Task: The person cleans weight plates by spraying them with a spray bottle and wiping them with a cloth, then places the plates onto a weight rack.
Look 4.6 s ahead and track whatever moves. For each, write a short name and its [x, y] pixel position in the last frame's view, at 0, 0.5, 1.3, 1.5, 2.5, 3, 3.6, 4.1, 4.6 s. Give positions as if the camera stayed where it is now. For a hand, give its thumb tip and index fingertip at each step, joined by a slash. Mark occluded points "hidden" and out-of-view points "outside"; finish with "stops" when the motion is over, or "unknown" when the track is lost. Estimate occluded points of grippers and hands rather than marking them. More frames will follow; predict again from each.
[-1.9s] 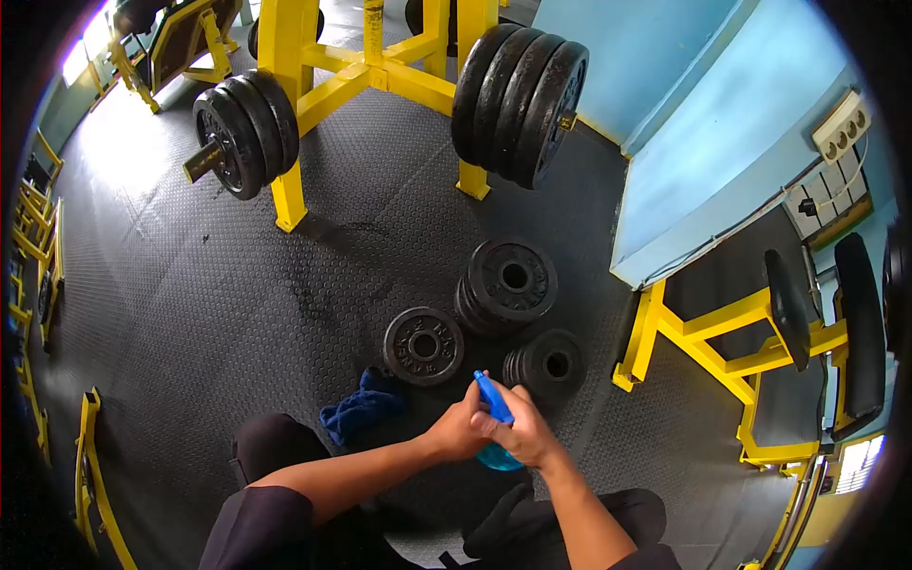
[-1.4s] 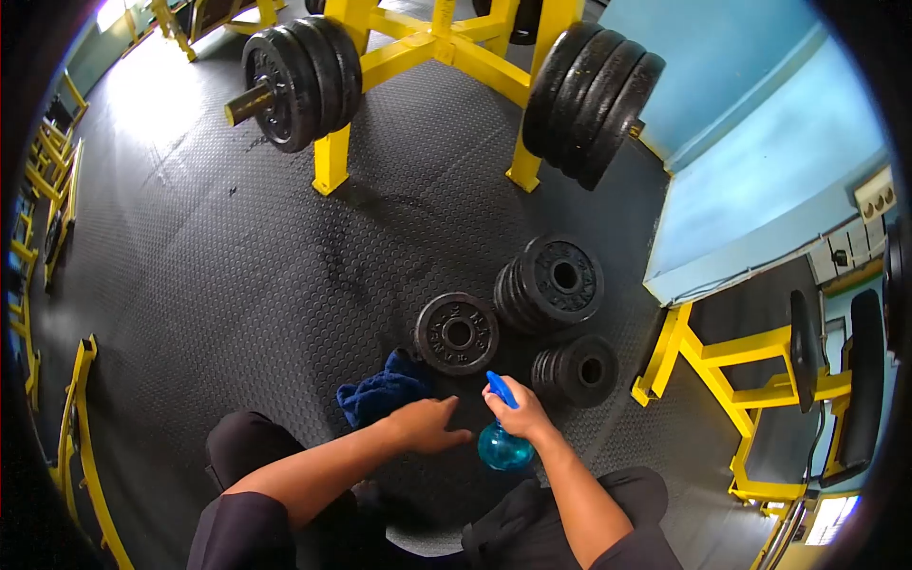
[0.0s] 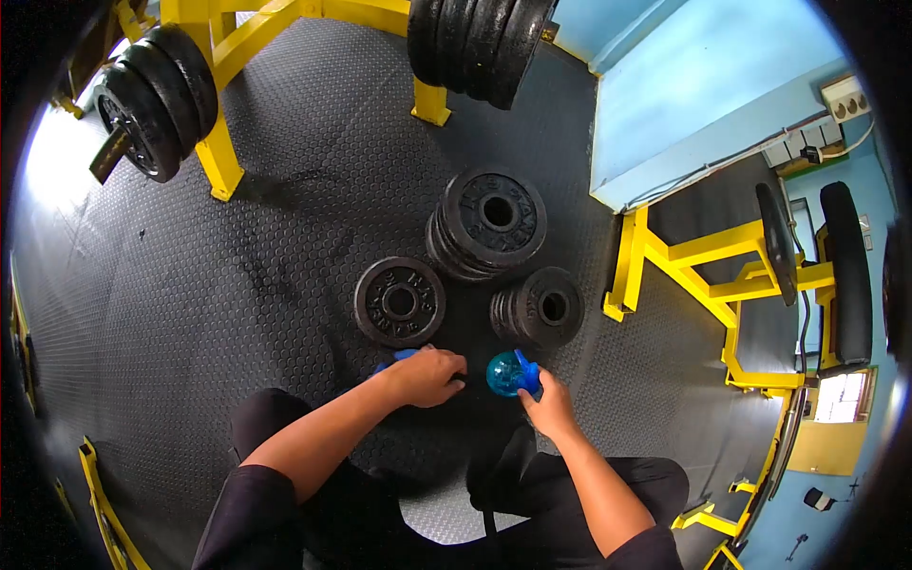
blue and grey cloth: [406, 365] [466, 388] [411, 295] [397, 314] [413, 312] [433, 313] [427, 310] [464, 316] [536, 287]
black weight plate: [399, 301] [399, 301] [399, 301] [399, 301] [399, 301] [399, 301] [399, 301] [383, 294] [417, 341]
left hand: [455, 385]/[455, 371] [476, 350]/[490, 337] [329, 254]/[330, 231] [329, 252]/[329, 230] [329, 242]/[328, 223] [373, 248]/[373, 227] [367, 304]/[366, 283] [418, 352]/[404, 310] [439, 356]/[406, 362]
right hand: [521, 393]/[535, 369] [474, 406]/[482, 386] [364, 312]/[376, 286] [374, 363]/[375, 339] [405, 321]/[438, 301] [375, 295]/[405, 266] [447, 335]/[429, 334] [456, 320]/[442, 281] [512, 292]/[492, 259]

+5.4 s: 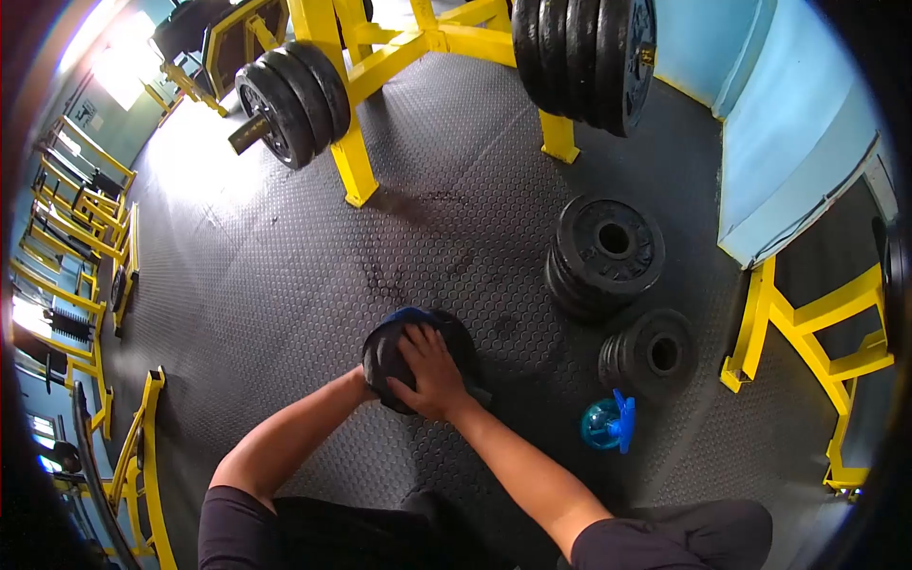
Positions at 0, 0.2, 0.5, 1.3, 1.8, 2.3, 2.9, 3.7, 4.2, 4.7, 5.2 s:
blue and grey cloth: [410, 349] [437, 333] [468, 371] [449, 396] [499, 394] [518, 382] [518, 382] hidden hidden hidden hidden
black weight plate: [416, 362] [431, 350] [433, 359] [437, 357] [446, 359] [421, 379] [405, 397] hidden hidden hidden hidden
left hand: [400, 343]/[424, 333] [406, 319]/[434, 327] [395, 320]/[430, 333] [400, 311]/[434, 331] [437, 343]/[441, 345] [394, 396]/[397, 364] [323, 360]/[377, 358] unknown
right hand: [390, 384]/[398, 339] [415, 352]/[437, 319] [442, 384]/[468, 367] [431, 431]/[432, 406] [490, 387]/[516, 349] [501, 351]/[449, 347] [493, 355]/[435, 349] unknown

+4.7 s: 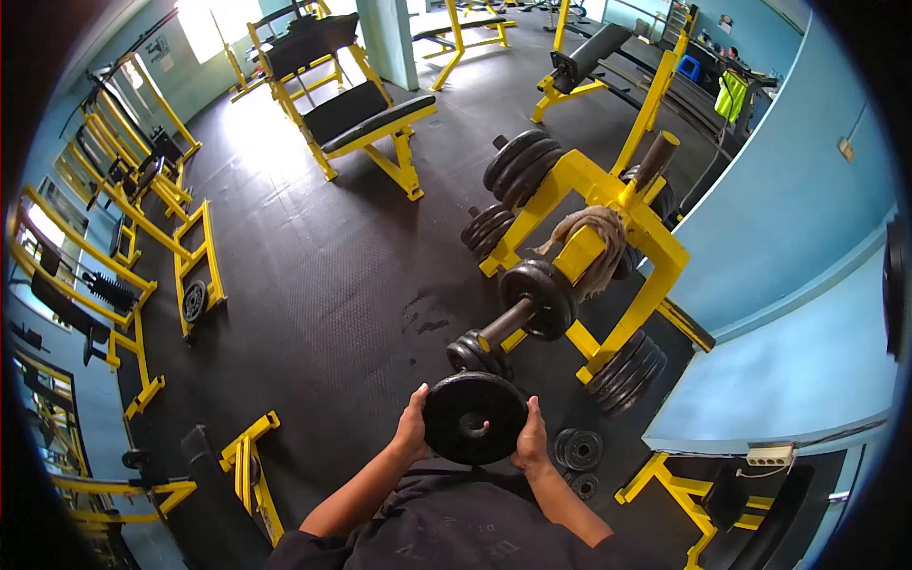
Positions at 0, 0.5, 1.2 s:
black weight plate: [475, 419] [480, 356] [494, 342]
left hand: [427, 387]/[455, 391] [449, 310]/[468, 324] [480, 299]/[475, 315]
right hand: [535, 399]/[505, 396] [540, 358]/[528, 358] [544, 370]/[525, 366]

